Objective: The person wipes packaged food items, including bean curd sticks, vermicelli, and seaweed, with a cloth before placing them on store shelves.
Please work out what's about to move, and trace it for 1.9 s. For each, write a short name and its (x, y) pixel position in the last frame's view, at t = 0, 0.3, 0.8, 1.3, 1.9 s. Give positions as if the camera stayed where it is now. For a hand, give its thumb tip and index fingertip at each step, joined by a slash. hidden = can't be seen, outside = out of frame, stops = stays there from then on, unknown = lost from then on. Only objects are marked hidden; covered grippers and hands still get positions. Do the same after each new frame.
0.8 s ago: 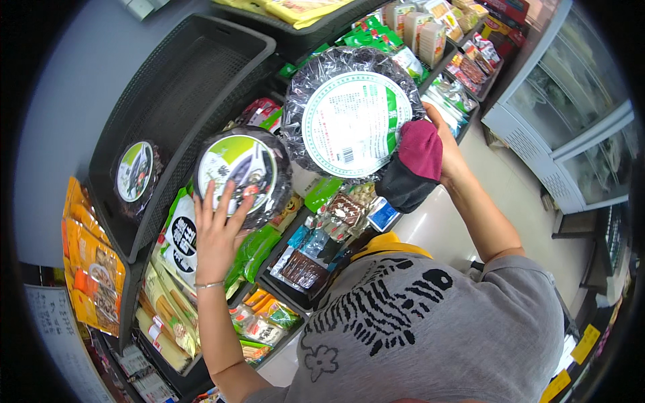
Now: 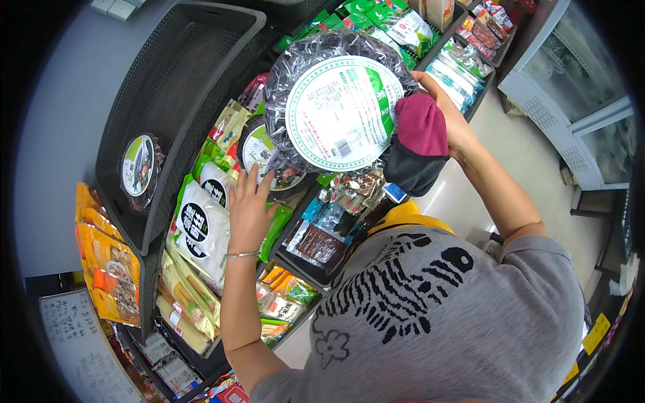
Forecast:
large round seaweed pack with white label: (340, 104) (326, 138) (329, 148) (331, 147) (336, 128)
maroon and dark gray cloth: (418, 143) (415, 137) (412, 131) (414, 129) (425, 131)
left hand: (273, 206)/(270, 174) (285, 218)/(282, 191) (303, 218)/(298, 197) (309, 223)/(307, 198) (315, 217)/(308, 193)
right hand: (404, 100)/(402, 78) (386, 95)/(376, 85) (377, 109)/(361, 85) (377, 109)/(361, 83) (394, 91)/(382, 84)

